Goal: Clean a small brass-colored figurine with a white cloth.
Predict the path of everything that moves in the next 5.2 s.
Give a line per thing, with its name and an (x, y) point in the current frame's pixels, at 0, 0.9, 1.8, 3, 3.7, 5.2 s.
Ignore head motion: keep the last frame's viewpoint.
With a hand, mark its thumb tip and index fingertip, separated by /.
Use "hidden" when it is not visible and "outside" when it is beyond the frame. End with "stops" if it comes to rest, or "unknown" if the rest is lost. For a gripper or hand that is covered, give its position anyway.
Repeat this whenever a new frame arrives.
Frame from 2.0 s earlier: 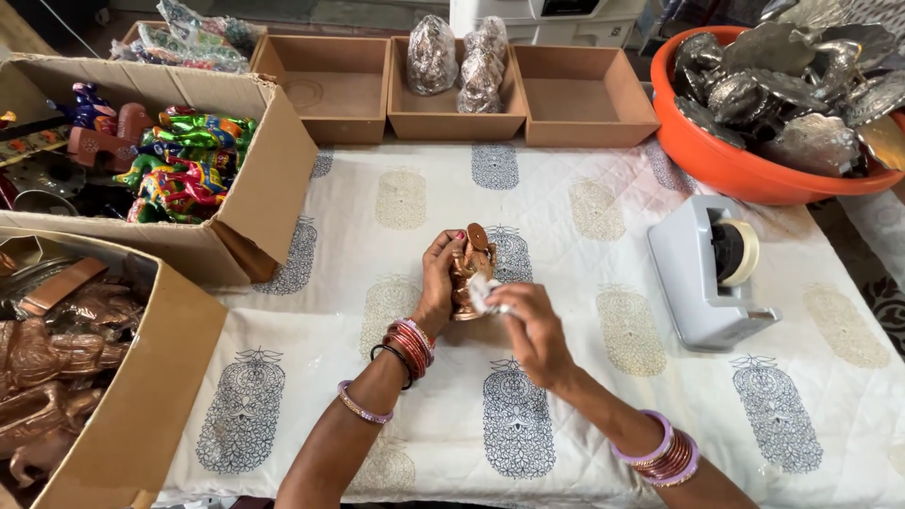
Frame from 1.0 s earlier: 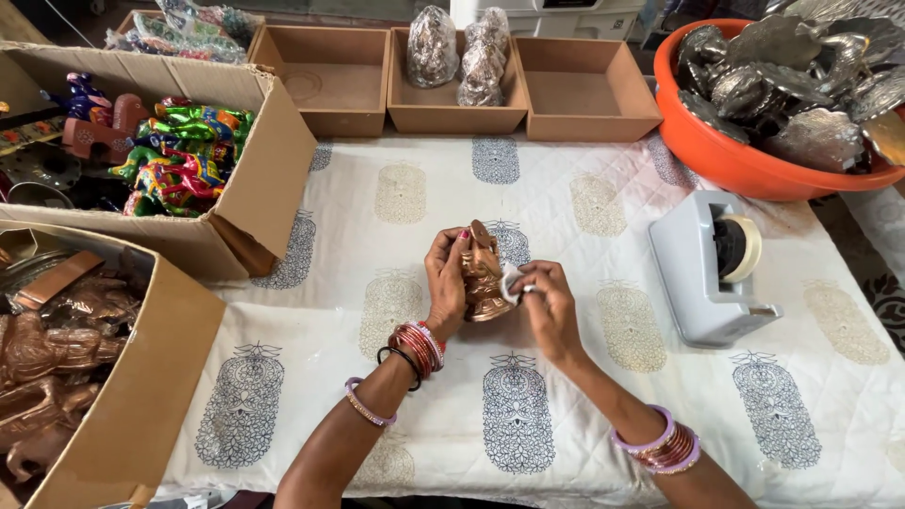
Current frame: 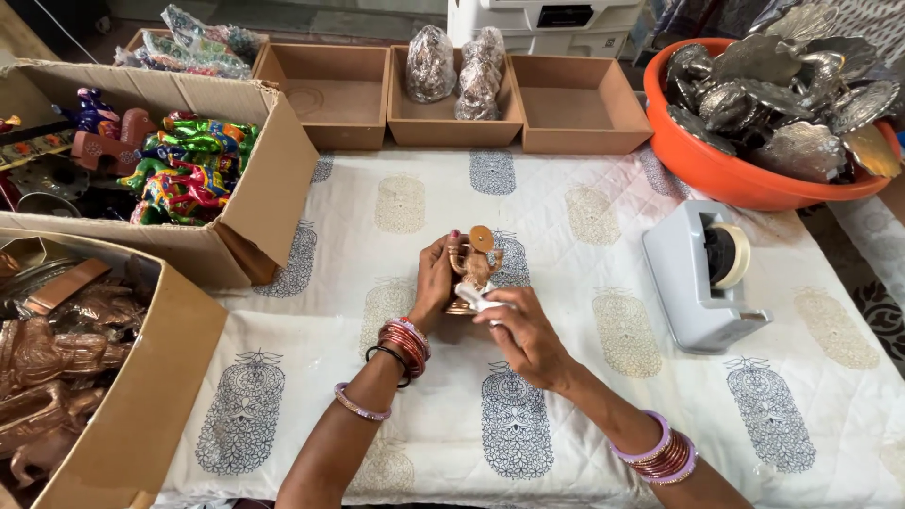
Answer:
brass-colored figurine: (475, 270) (486, 275) (490, 278) (505, 270) (491, 269) (488, 278)
small white cloth: (475, 296) (515, 270) (514, 278) (497, 292) (500, 295) (522, 294)
left hand: (454, 233)/(470, 242) (486, 249)/(478, 230) (466, 242)/(481, 242) (484, 255)/(506, 247) (470, 242)/(487, 243) (464, 245)/(476, 242)
right hand: (502, 320)/(489, 315) (522, 286)/(518, 274) (523, 291)/(522, 281) (519, 301)/(515, 287) (516, 302)/(502, 301) (535, 296)/(522, 299)

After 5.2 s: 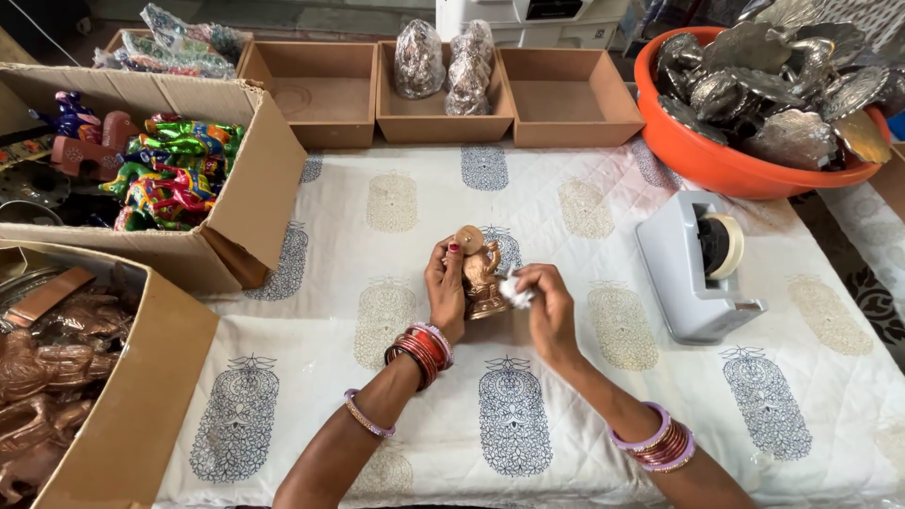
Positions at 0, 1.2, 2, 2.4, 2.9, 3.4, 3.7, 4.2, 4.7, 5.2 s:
small white cloth: (515, 290) (504, 279) (488, 285) (512, 276) (512, 275) (499, 288) (510, 281) (485, 296) (484, 300) (491, 291)
left hand: (455, 242)/(468, 239) (463, 247)/(477, 243) (493, 253)/(481, 254) (477, 247)/(481, 253) (472, 246)/(480, 247) (483, 253)/(491, 256) (472, 250)/(484, 254) (456, 248)/(468, 248) (461, 251)/(462, 253) (449, 249)/(450, 244)
right hand: (528, 291)/(515, 294) (516, 297)/(498, 296) (502, 302)/(492, 291) (520, 281)/(517, 271) (520, 281)/(517, 273) (515, 295)/(507, 288) (521, 290)/(509, 283) (501, 310)/(487, 300) (494, 321)/(486, 313) (518, 303)/(500, 302)

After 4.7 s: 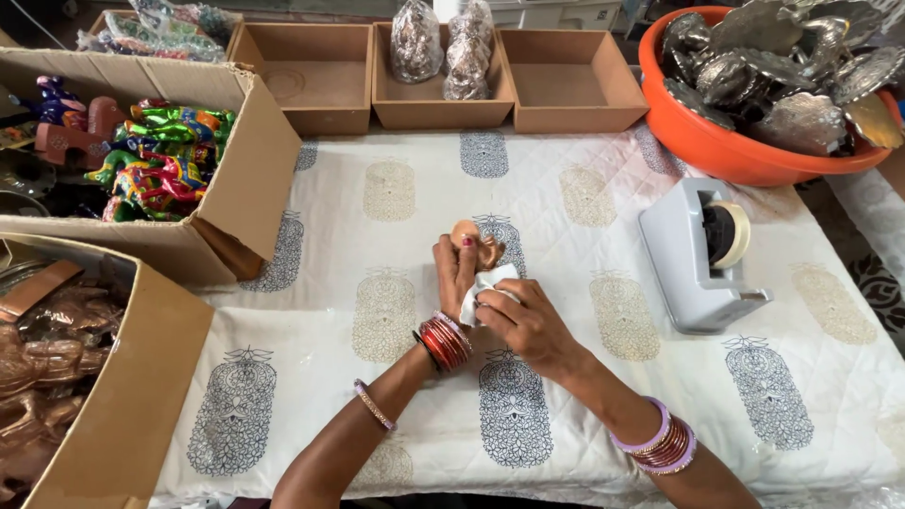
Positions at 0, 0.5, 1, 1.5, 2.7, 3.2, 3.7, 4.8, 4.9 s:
brass-colored figurine: (482, 256) (471, 260) (477, 270) (467, 255) (485, 250) (490, 251) (479, 260) (491, 272) (493, 272)
small white cloth: (484, 290) (491, 280) (517, 282) (488, 282) (485, 287) (479, 286) (495, 280) (510, 280) (521, 285)
left hand: (460, 239)/(461, 242) (448, 238)/(450, 232) (453, 235)/(449, 233) (498, 247)/(459, 237) (466, 236)/(474, 234) (466, 243)/(485, 236) (457, 235)/(480, 239) (472, 242)/(497, 242) (465, 239)/(490, 245)
right hand: (494, 311)/(485, 303) (519, 293)/(500, 292) (524, 281)/(509, 270) (502, 300)/(492, 302) (503, 301)/(492, 303) (505, 295)/(490, 290) (501, 288)/(499, 276) (521, 282)/(518, 272) (527, 280)/(523, 270)

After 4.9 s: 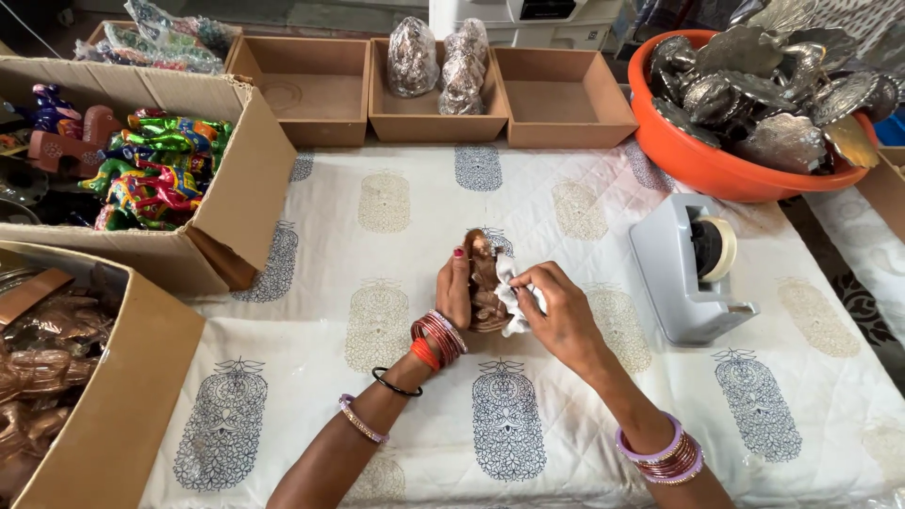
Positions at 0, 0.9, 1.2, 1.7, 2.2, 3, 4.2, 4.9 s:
brass-colored figurine: (485, 281) (495, 298) (496, 297) (479, 283) (486, 299) (480, 281) (475, 279) (472, 279)
small white cloth: (513, 294) (518, 293) (516, 297) (513, 286) (515, 280) (517, 286) (508, 280) (498, 280)
left hand: (458, 249)/(482, 255) (484, 262)/(498, 270) (488, 265)/(501, 269) (445, 244)/(468, 253) (473, 252)/(496, 267) (461, 243)/(487, 255) (448, 241)/(477, 249) (445, 245)/(469, 252)
right hand: (519, 290)/(515, 280) (528, 275)/(528, 267) (522, 283)/(522, 275) (516, 282)/(509, 268) (522, 279)/(520, 269) (518, 281)/(517, 267) (512, 291)/(507, 283) (513, 296)/(503, 292)

